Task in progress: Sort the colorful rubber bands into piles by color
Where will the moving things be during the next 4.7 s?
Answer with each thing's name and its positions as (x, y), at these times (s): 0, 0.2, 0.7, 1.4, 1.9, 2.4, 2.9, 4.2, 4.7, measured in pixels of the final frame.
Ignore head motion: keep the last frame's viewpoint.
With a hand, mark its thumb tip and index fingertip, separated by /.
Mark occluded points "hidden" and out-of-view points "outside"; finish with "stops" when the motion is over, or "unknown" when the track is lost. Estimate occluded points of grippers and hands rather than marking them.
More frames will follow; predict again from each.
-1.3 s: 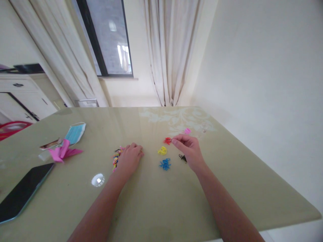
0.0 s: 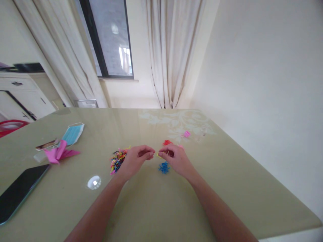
red rubber band: (154, 153) (156, 154) (166, 145) (171, 141) hidden hidden hidden hidden hidden
black rubber band: hidden hidden hidden (146, 150) (156, 151) (167, 147) (181, 157) hidden hidden
blue rubber band: hidden hidden hidden hidden hidden hidden (139, 150) (163, 151) (167, 152)
left hand: (154, 153)/(155, 154) (156, 154)/(157, 155) (143, 150)/(144, 150) (144, 150)/(147, 152) (155, 153)/(155, 153) (138, 153)/(137, 152) (136, 151)/(136, 151) (153, 150)/(154, 148) (137, 153)/(139, 155)
right hand: (159, 152)/(159, 154) (160, 153)/(159, 156) (168, 145)/(167, 147) (172, 140)/(170, 142) (157, 151)/(157, 153) (169, 145)/(169, 148) (180, 155)/(186, 160) (165, 151)/(165, 154) (168, 150)/(169, 154)

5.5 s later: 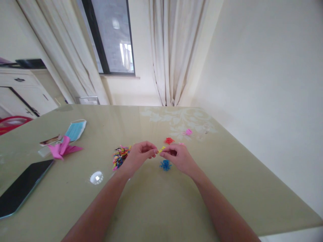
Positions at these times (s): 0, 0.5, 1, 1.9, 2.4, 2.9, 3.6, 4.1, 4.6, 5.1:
yellow rubber band: (158, 151) (160, 149) (169, 144) hidden hidden hidden hidden hidden hidden hidden
pink rubber band: hidden hidden hidden (151, 145) (158, 149) (174, 140) (182, 145) hidden hidden hidden
yellow rubber band: hidden hidden hidden hidden hidden hidden (143, 145) (146, 143) (158, 149) (170, 139)
left hand: (159, 150)/(156, 151) (157, 148)/(156, 150) (137, 150)/(138, 153) (150, 146)/(151, 146) (159, 151)/(158, 149) (139, 149)/(140, 148) (142, 143)/(143, 145) (145, 144)/(146, 145) (159, 150)/(158, 150) (137, 153)/(140, 155)
right hand: (161, 154)/(162, 156) (162, 151)/(163, 153) (171, 145)/(171, 148) (161, 148)/(162, 151) (158, 149)/(159, 151) (177, 139)/(176, 142) (184, 141)/(182, 143) (163, 149)/(161, 149) (160, 149)/(159, 150) (172, 141)/(172, 140)

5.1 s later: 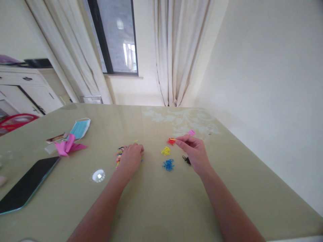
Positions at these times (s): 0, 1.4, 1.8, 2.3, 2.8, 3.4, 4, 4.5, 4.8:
red rubber band: hidden (159, 148) (167, 141) (175, 136) (174, 139) hidden hidden hidden hidden
pink rubber band: hidden hidden hidden hidden (148, 142) (161, 147) (178, 138) (184, 145) hidden
yellow rubber band: (136, 141) (136, 141) (136, 141) (136, 141) (136, 141) (136, 141) (136, 141) (136, 141) (148, 146)
left hand: (140, 152)/(142, 154) (160, 148)/(158, 147) (145, 146)/(144, 145) (139, 147)/(141, 149) (149, 142)/(149, 142) (161, 146)/(158, 147) (138, 148)/(139, 148) (138, 146)/(139, 144) (140, 145)/(141, 145)
right hand: (175, 141)/(175, 141) (159, 150)/(160, 151) (169, 144)/(169, 147) (178, 139)/(177, 141) (175, 138)/(173, 141) (161, 146)/(161, 149) (180, 138)/(179, 140) (188, 143)/(185, 146) (183, 141)/(181, 143)

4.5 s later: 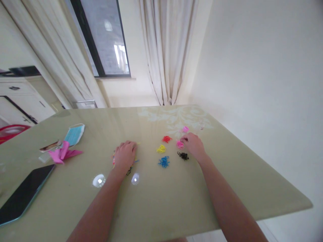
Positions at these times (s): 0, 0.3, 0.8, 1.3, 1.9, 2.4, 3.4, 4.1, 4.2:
yellow rubber band: (138, 144) (139, 145) (139, 144) (151, 144) (160, 141) (161, 141) hidden hidden hidden
pink rubber band: hidden hidden hidden hidden hidden hidden (153, 146) (168, 138) (169, 137)
left hand: (135, 147)/(136, 145) (137, 146)/(138, 146) (137, 144)/(139, 145) (151, 145)/(149, 143) (138, 146)/(138, 146) (134, 149)/(136, 151) (153, 145)/(152, 146) (134, 152)/(136, 154) (134, 151)/(136, 154)
right hand: (183, 140)/(181, 143) (178, 138)/(176, 140) (180, 130)/(178, 132) (159, 144)/(158, 144) (163, 142)/(162, 143) (164, 141)/(164, 142) (154, 148)/(155, 148) (170, 138)/(169, 140) (172, 137)/(171, 139)

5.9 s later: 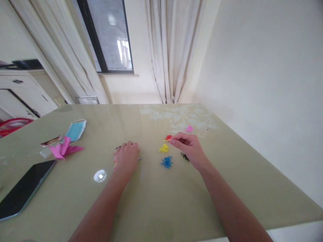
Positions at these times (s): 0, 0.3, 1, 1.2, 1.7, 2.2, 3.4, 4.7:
yellow rubber band: hidden hidden (140, 145) (151, 142) (158, 146) (159, 145) (165, 145) hidden
red rubber band: hidden hidden hidden (152, 142) (157, 146) (158, 145) (141, 141) (170, 138)
left hand: (136, 149)/(136, 151) (137, 148)/(138, 151) (140, 141)/(141, 142) (150, 141)/(149, 141) (159, 144)/(156, 145) (160, 145)/(158, 146) (139, 141)/(141, 143) (141, 147)/(141, 150)
right hand: (170, 141)/(169, 143) (167, 143)/(167, 145) (164, 146)/(162, 147) (159, 146)/(159, 145) (160, 147)/(160, 147) (162, 147)/(161, 148) (167, 144)/(168, 146) (173, 136)/(172, 139)

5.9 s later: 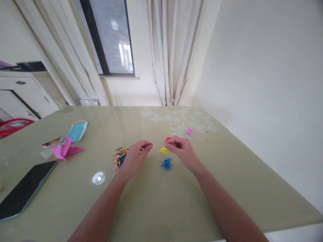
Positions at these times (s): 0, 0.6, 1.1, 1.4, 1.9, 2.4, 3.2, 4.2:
pink rubber band: (163, 146) (178, 136) (184, 146) hidden hidden hidden hidden hidden
blue rubber band: hidden hidden hidden (150, 144) (164, 150) (169, 153) hidden hidden
blue rubber band: hidden hidden hidden hidden hidden hidden (156, 148) (167, 164)
left hand: (151, 146)/(151, 147) (138, 151)/(138, 154) (140, 145)/(143, 146) (151, 143)/(149, 143) (151, 145)/(151, 146) (136, 150)/(137, 152) (156, 146)/(154, 146) (137, 149)/(138, 152)
right hand: (164, 145)/(164, 147) (181, 136)/(180, 138) (186, 145)/(186, 148) (172, 143)/(173, 145) (165, 149)/(166, 152) (170, 152)/(172, 155) (158, 154)/(160, 155) (168, 166)/(171, 167)

